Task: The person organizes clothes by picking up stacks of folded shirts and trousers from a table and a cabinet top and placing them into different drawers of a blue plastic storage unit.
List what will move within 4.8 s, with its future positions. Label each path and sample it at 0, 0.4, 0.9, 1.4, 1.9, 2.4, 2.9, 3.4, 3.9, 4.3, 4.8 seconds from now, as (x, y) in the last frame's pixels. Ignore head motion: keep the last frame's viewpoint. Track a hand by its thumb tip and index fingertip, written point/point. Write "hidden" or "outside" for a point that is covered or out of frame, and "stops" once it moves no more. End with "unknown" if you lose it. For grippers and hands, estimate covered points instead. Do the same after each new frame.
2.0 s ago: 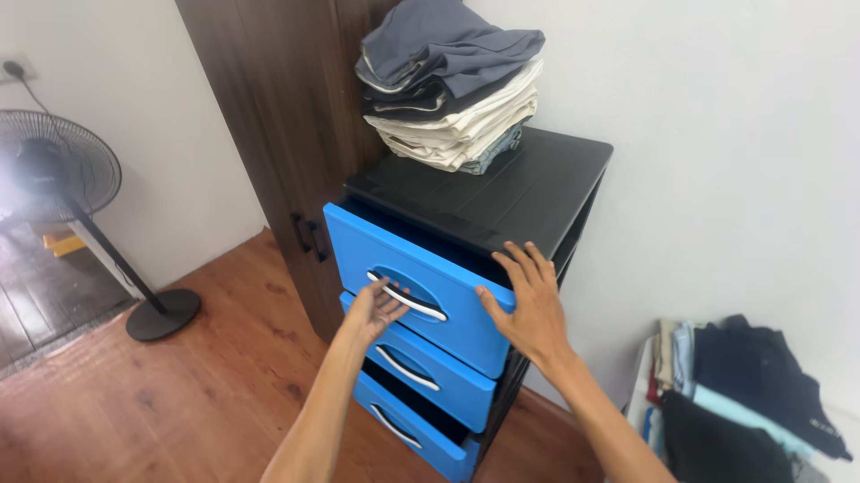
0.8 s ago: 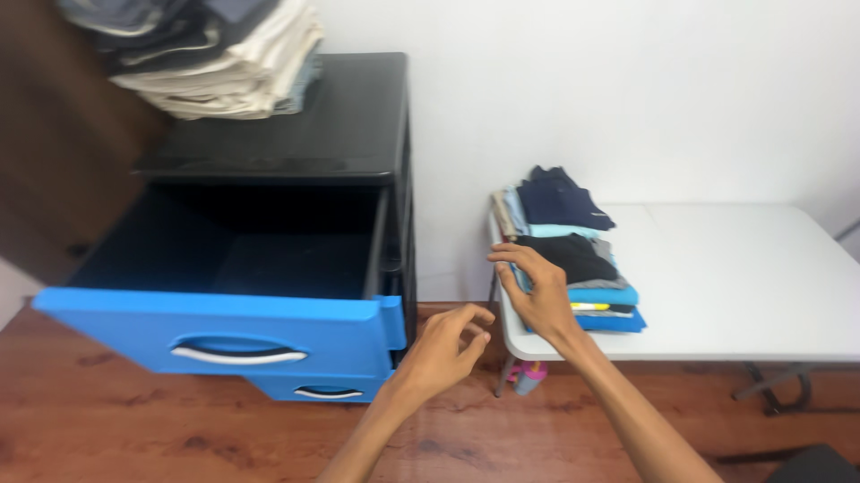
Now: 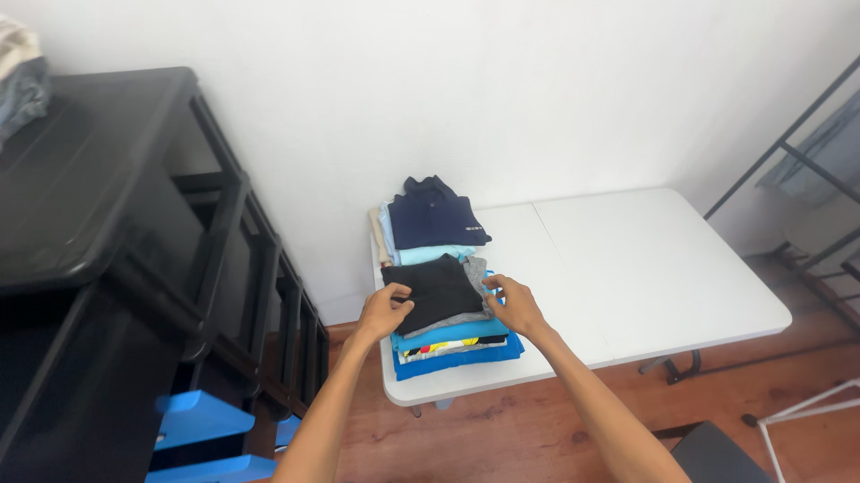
folded shirt stack with black top: (438, 298) (438, 298) (427, 276) (434, 296) (434, 293) (434, 293) (429, 297) (423, 235) (414, 234) (396, 250) outside
left hand: (411, 303)/(407, 290) (421, 354)/(427, 307) (412, 304)/(418, 285) (402, 325)/(390, 341) (406, 317)/(397, 339) (403, 317)/(390, 339) (412, 325)/(381, 326) (358, 282)/(369, 290) (391, 264)/(394, 259) (357, 220)/(379, 221) outside
right hand: (488, 296)/(486, 281) (472, 348)/(462, 301) (460, 338)/(457, 277) (490, 304)/(506, 308) (480, 297)/(501, 303) (469, 277)/(498, 293) (449, 297)/(486, 281) (440, 230)/(431, 204) (441, 221)/(436, 188) (470, 248)/(465, 220) (124, 253)/(194, 167)

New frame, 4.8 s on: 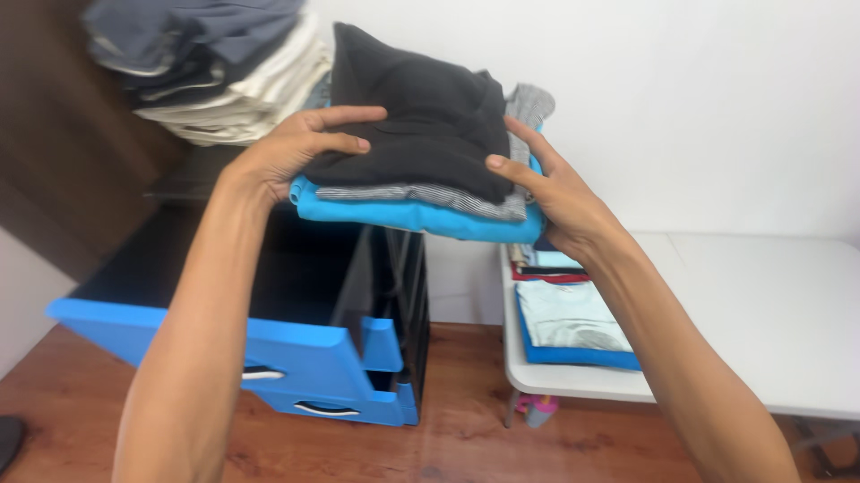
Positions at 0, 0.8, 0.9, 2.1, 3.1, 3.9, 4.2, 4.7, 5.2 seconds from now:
folded shirt stack with black top: (419, 141) (260, 260) (260, 276) (322, 262) (324, 256) (292, 259) stops
left hand: (367, 153)/(383, 117) (199, 275)/(234, 242) (198, 282)/(236, 256) (283, 277)/(298, 237) (285, 289)/(318, 255) (308, 297)/(331, 269) (455, 325)/(465, 295) (563, 340)/(561, 310) (537, 337)/(523, 315)
right hand: (494, 164)/(508, 127) (303, 274)/(324, 232) (305, 280)/(313, 249) (350, 285)/(367, 248) (341, 297)/(347, 262) (358, 279)/(351, 257) (484, 321)/(488, 298) (633, 368)/(638, 345) (616, 345)/(626, 332)

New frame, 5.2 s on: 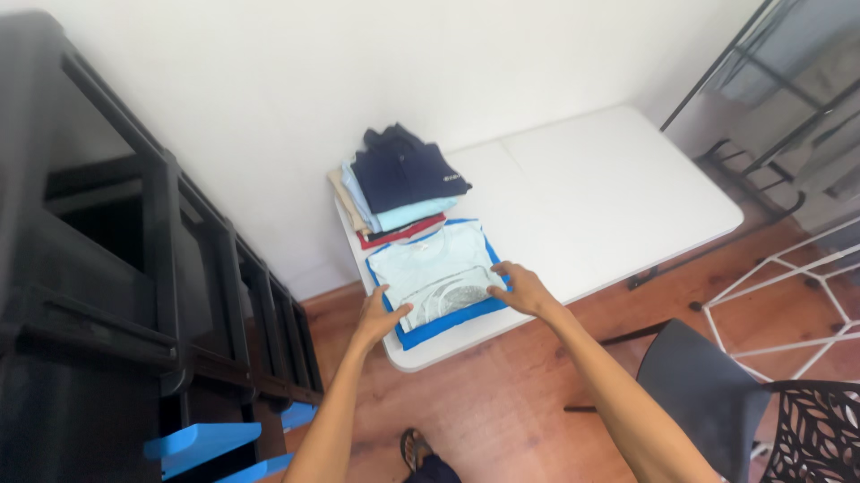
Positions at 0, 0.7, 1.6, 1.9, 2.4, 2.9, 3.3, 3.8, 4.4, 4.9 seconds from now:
folded shirt stack with pale printed top: (435, 280) (446, 275) (460, 253) (475, 210) (463, 136) (372, 220) hidden outside outside outside
left hand: (411, 310)/(389, 287) (434, 303)/(377, 299) (434, 266)/(415, 252) (434, 210)/(415, 192) (410, 107)/(396, 76) (252, 133)/(263, 79) unknown
right hand: (489, 289)/(494, 268) (471, 291)/(497, 250) (482, 257)/(470, 243) (502, 206)/(492, 190) (527, 126)/(530, 97) (509, 162)/(514, 113) outside/(134, 298) outside outside (74, 313)/(145, 285)

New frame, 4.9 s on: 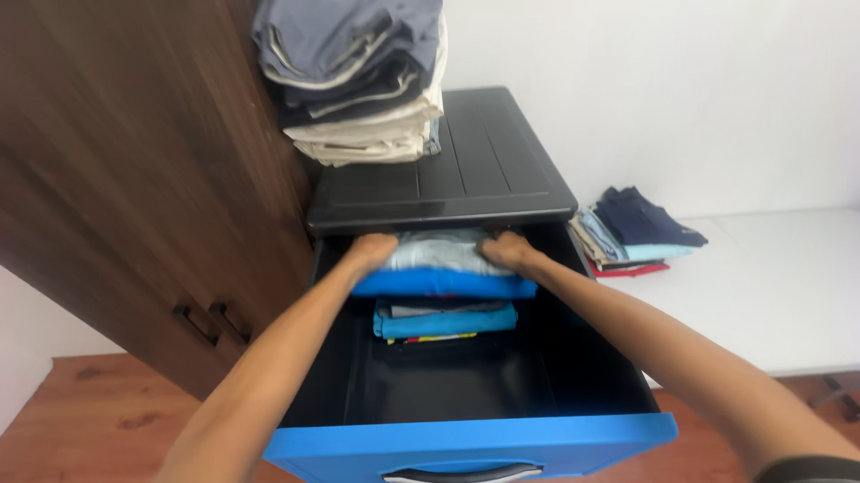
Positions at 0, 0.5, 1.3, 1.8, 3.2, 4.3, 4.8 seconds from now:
blue-fronted plastic drawer: (464, 445) (464, 445) (464, 445) (466, 369) (453, 288) stops
blue-fronted plastic drawer: (514, 361) (514, 361) (514, 361) (514, 361) (446, 386) outside outside
left hand: (393, 254)/(386, 240) (390, 271)/(383, 272) (366, 460)/(409, 343) (371, 358)/(394, 329) (408, 362)/(424, 328) outside outside
right hand: (475, 249)/(489, 251) (472, 262)/(483, 264) (566, 424)/(502, 334) (558, 349)/(526, 318) (452, 431)/(445, 385) outside outside

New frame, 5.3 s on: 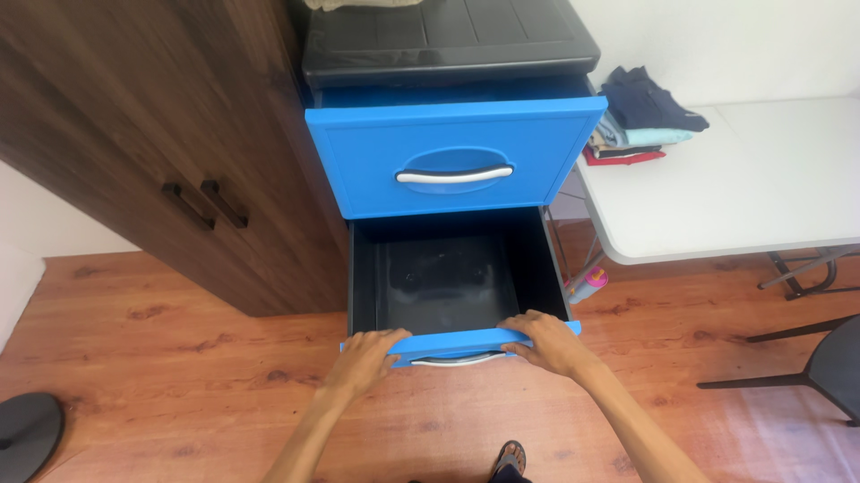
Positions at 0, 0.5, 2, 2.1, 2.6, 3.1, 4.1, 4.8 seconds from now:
folded polo stack with navy top: (645, 109) (645, 109) (645, 109) (645, 109) (645, 109) (647, 109) (636, 109) (640, 79)
left hand: (398, 360)/(410, 344) (394, 354)/(404, 339) (635, 162)/(631, 156) (628, 163)/(624, 160) (593, 155)/(564, 172) (601, 148)/(567, 171) (583, 159)/(543, 172) (571, 124)/(571, 150)
right hand: (504, 351)/(500, 329) (502, 346)/(500, 324) (689, 169)/(684, 164) (689, 166)/(684, 164) (662, 147)/(669, 159) (635, 144)/(634, 163) (619, 135)/(637, 125) (620, 100)/(621, 85)

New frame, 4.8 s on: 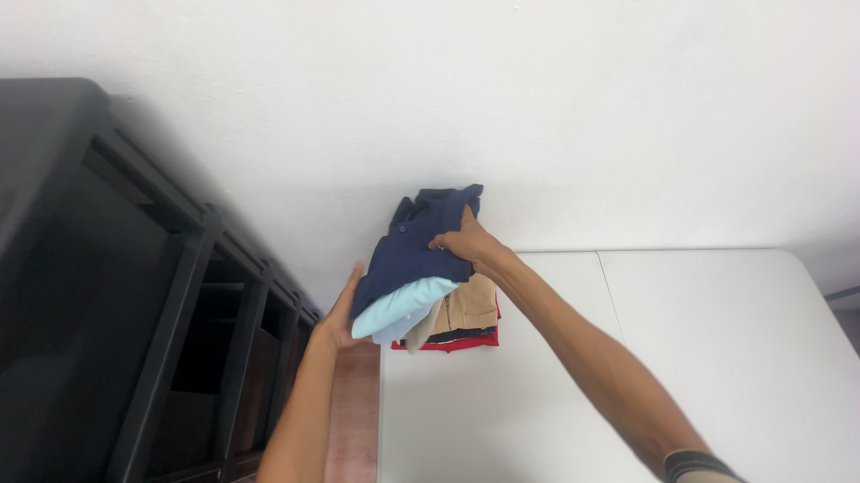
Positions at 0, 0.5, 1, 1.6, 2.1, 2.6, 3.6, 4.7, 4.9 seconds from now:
folded polo stack with navy top: (414, 263) (413, 261) (454, 297) (443, 411) outside outside outside outside outside
left hand: (364, 267)/(390, 280) (329, 277)/(368, 275) (424, 309)/(426, 272) (420, 379)/(426, 331) outside outside (129, 437)/(127, 403) (105, 437)/(95, 408) (113, 434)/(126, 404)
right hand: (434, 244)/(457, 202) (448, 251)/(461, 198) (491, 299)/(530, 248) (498, 397)/(514, 352) outside outside (189, 454)/(224, 406) (188, 468)/(200, 416) (184, 460)/(221, 411)

